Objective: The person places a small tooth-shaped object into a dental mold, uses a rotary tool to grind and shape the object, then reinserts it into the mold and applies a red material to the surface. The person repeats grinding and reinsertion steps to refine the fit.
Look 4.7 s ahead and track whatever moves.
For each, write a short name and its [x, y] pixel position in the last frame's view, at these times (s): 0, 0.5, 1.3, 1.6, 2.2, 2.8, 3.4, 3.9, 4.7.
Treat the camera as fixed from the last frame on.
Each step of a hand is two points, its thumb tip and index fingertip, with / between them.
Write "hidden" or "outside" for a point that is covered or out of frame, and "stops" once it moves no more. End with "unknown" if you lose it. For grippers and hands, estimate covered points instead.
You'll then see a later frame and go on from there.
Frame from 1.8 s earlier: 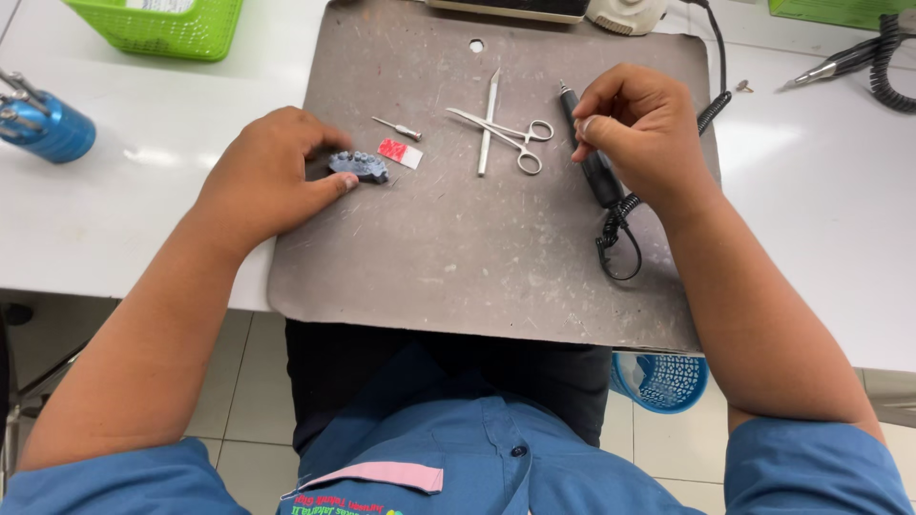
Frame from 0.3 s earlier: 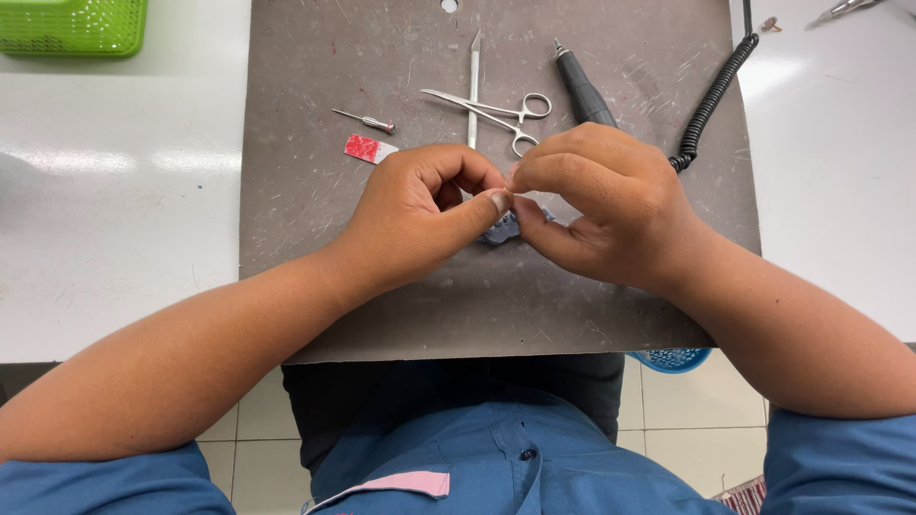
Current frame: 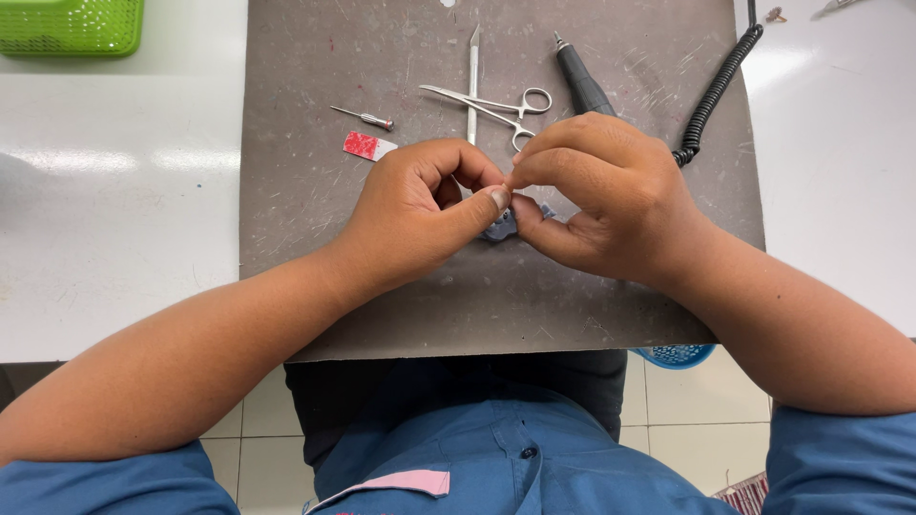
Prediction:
small tooth-shaped crown: hidden [528, 215] [523, 207] [521, 200] [518, 207] [517, 208] [518, 207] [499, 216] [491, 223]
red and white articulating paper strip: [368, 146] [368, 146] [372, 142] [427, 159] [473, 190] [478, 185] [479, 186] [476, 204] [469, 233]
left hand: [502, 198]/[498, 200] [357, 159]/[363, 135] [369, 146]/[374, 129] [427, 151]/[417, 144] [452, 188]/[470, 172] [454, 194]/[458, 176] [462, 206]/[472, 192] [456, 240]/[438, 242] [461, 246]/[453, 263]
right hand: [517, 195]/[523, 181] [543, 222]/[535, 207] [535, 211]/[531, 194] [530, 204]/[527, 189] [528, 211]/[523, 196] [527, 210]/[523, 197] [527, 210]/[524, 196] [509, 217]/[509, 200] [501, 228]/[500, 218]

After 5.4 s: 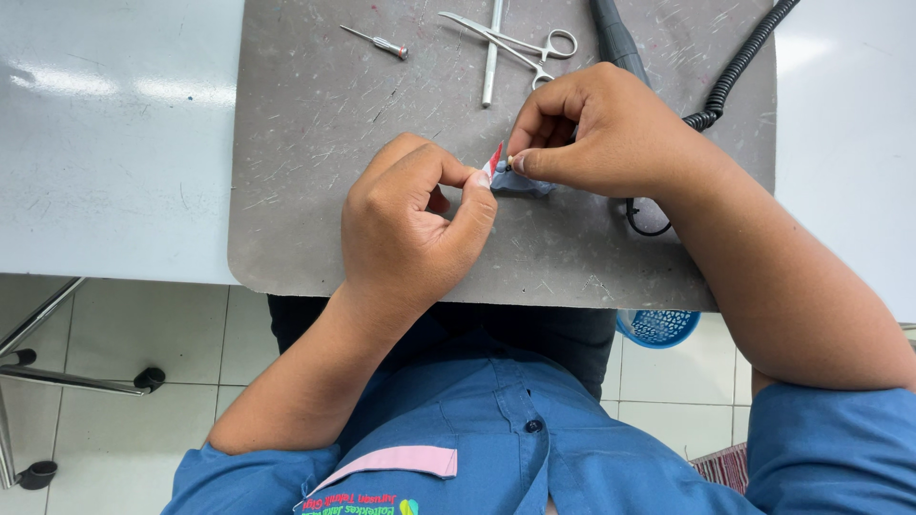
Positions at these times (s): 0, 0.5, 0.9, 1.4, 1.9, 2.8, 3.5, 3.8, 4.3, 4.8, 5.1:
red and white articulating paper strip: [492, 163] [495, 164] [497, 165] [496, 167] [497, 167] [500, 169] [506, 169] [507, 171] [506, 181] stops
left hand: [482, 177]/[470, 197] [484, 179]/[471, 199] [486, 177]/[473, 197] [487, 181]/[476, 195] [487, 179]/[474, 194] [488, 184]/[477, 197] [495, 184]/[482, 203] [498, 183]/[483, 205] [504, 189]/[484, 212] stops

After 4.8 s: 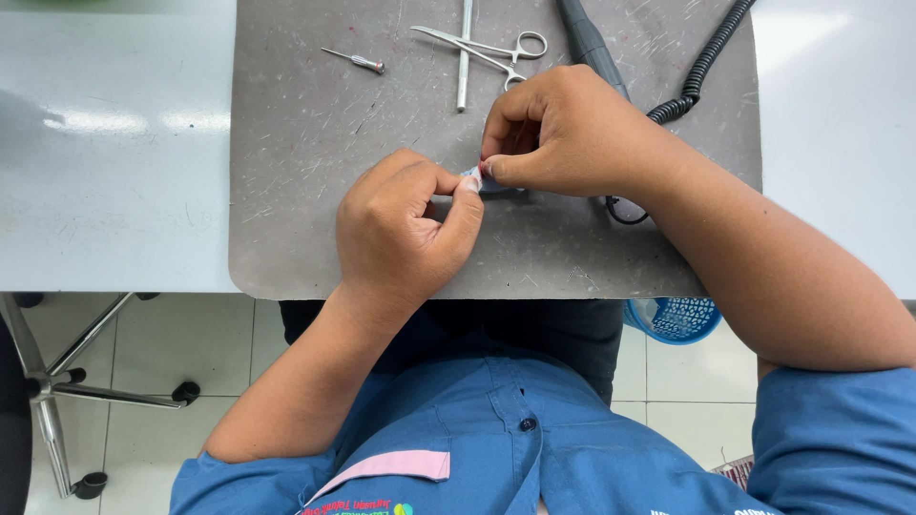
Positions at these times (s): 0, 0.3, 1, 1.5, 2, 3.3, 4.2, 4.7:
blue-gray dental mold: [497, 187] [497, 187] [497, 187] [475, 184] [488, 182] [469, 187] [495, 197] [477, 147]
small tooth-shaped crown: hidden hidden hidden hidden hidden [473, 176] [495, 217] [486, 158]
red and white articulating paper strip: [475, 173] [476, 174] [475, 173] [481, 180] [472, 157] [461, 200] [483, 234] [471, 181]
left hand: [473, 178]/[455, 203] [472, 181]/[456, 203] [470, 176]/[453, 198] [488, 199]/[471, 137] [468, 184]/[435, 119] [451, 211]/[409, 187] [474, 221]/[414, 258] [491, 197]/[452, 192]
right hand: [494, 173]/[499, 164] [494, 170]/[499, 162] [489, 171]/[493, 165] [493, 169]/[495, 165] [492, 154]/[488, 157] [505, 201]/[495, 168] [497, 224]/[482, 187] [490, 170]/[486, 147]

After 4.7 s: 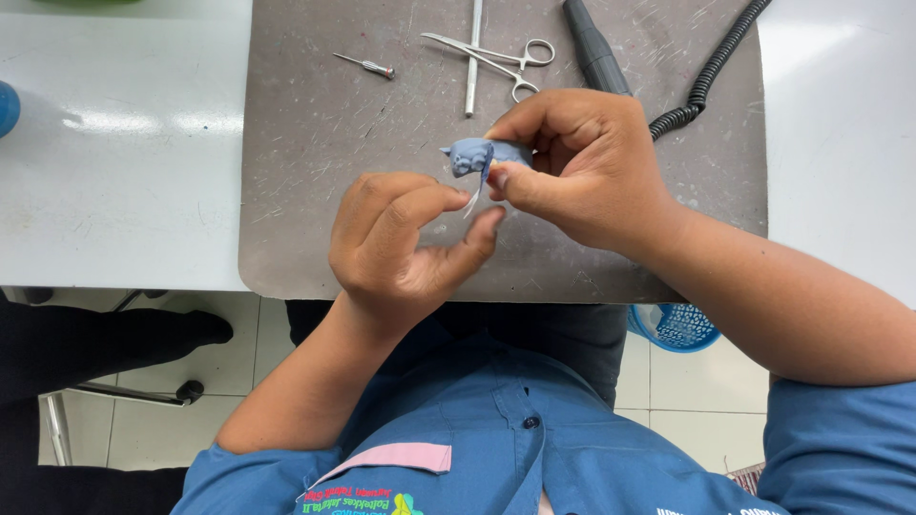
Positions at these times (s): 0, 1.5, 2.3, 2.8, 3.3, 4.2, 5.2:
blue-gray dental mold: [485, 154] [523, 97] [507, 106] [496, 129] [496, 129] [496, 129] hidden
small tooth-shaped crown: [494, 166] [531, 76] [502, 91] [493, 61] [487, 63] [491, 28] [513, 101]
red and white articulating paper strip: [478, 187] [402, 155] hidden hidden hidden hidden hidden
black corded rotary tool: [595, 54] [595, 54] [595, 54] outside outside outside [560, 60]
left hand: [498, 204]/[460, 198] [420, 128]/[406, 70] [497, 106]/[496, 83] [482, 80]/[495, 60] [477, 79]/[490, 63] [486, 51]/[496, 28] [504, 120]/[501, 113]
right hand: [497, 178]/[494, 154] [559, 74]/[530, 101] [519, 102]/[517, 107] [537, 94]/[560, 39] [636, 23]/outside outside/[608, 8] [497, 160]/[577, 126]

